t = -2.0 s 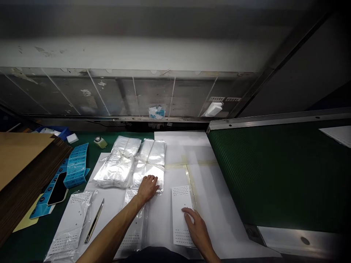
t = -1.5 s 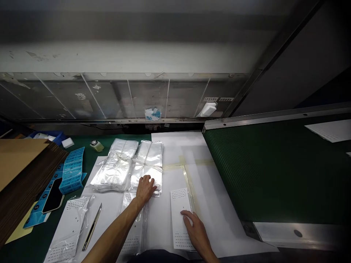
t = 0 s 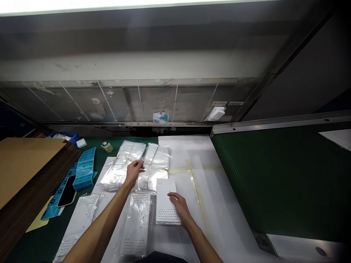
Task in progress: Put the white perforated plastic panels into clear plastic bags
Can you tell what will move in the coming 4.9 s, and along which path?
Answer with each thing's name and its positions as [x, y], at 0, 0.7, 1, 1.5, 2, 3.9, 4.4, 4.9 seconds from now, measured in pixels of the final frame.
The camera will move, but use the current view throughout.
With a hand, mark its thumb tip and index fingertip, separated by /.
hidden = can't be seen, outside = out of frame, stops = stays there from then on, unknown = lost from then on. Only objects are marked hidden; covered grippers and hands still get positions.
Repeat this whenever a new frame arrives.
white perforated panel pair: [167, 202] [180, 200] [168, 192] [202, 199] hidden outside [155, 256] [133, 249]
clear plastic bag: [149, 174] [128, 187] [161, 210] [169, 207] [177, 203] outside [155, 256] [135, 250]
left hand: [144, 162]/[144, 163] [116, 177]/[116, 169] [163, 199]/[165, 194] [155, 194]/[158, 191] [162, 192]/[167, 187] [164, 252]/[174, 256] unknown
right hand: [172, 197]/[168, 195] [182, 199]/[180, 196] [167, 217]/[168, 208] [207, 201]/[203, 196] unknown

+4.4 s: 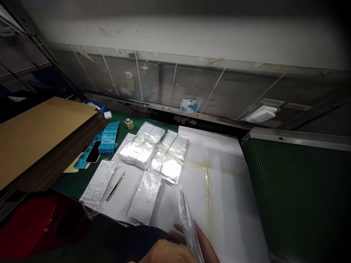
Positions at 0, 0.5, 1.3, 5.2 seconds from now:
white perforated panel pair: [172, 231] [145, 222] [148, 196] [136, 188]
clear plastic bag: [168, 232] [146, 220] [146, 197] [144, 183]

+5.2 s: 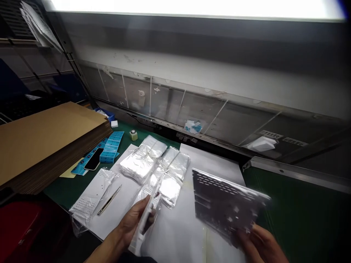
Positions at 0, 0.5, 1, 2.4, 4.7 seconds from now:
white perforated panel: [147, 217] [157, 220] [166, 224] [201, 249] [176, 259]
white perforated panel: hidden [160, 235] [173, 223] [197, 248] [176, 257]
clear plastic bag: hidden hidden hidden [171, 176] [188, 214]

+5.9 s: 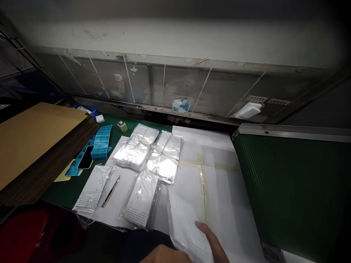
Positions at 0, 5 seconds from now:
white perforated panel: [189, 231] [136, 188]
white perforated panel: [188, 229] [136, 188]
clear plastic bag: [186, 228] [136, 188]
left hand: outside [156, 173]/[167, 176]

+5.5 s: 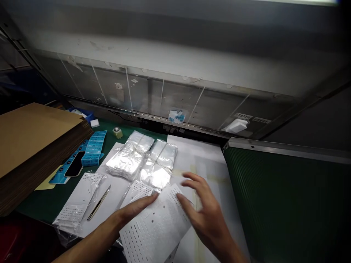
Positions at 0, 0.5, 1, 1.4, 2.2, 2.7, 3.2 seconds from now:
white perforated panel: [159, 232] [162, 223] [165, 225] [193, 224] [191, 219] [189, 222] [184, 214]
white perforated panel: [156, 228] [164, 222] [166, 224] [190, 223] [188, 218] [189, 221] [184, 213]
left hand: [159, 191]/[169, 197] [153, 195]/[165, 194] [162, 205]/[165, 199] [163, 179]/[160, 179] [161, 181]/[158, 180] [157, 165]/[156, 166] [147, 152]/[146, 152]
right hand: [182, 199]/[180, 188] [179, 218]/[170, 214] [175, 226]/[180, 217] [197, 226]/[202, 219] [192, 229]/[195, 220] [197, 220]/[195, 210] [191, 211]/[186, 207]

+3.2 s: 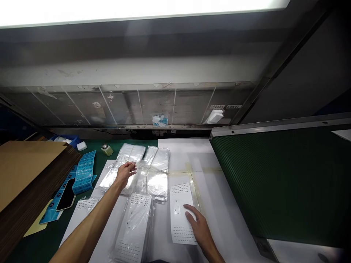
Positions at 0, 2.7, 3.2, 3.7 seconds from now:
white perforated panel: [183, 214] [180, 252] [152, 261] outside
white perforated panel: [183, 213] [179, 252] [151, 260] outside
clear plastic bag: [148, 179] [178, 255] [152, 262] outside
left hand: [136, 163]/[135, 163] [167, 262]/[174, 248] unknown

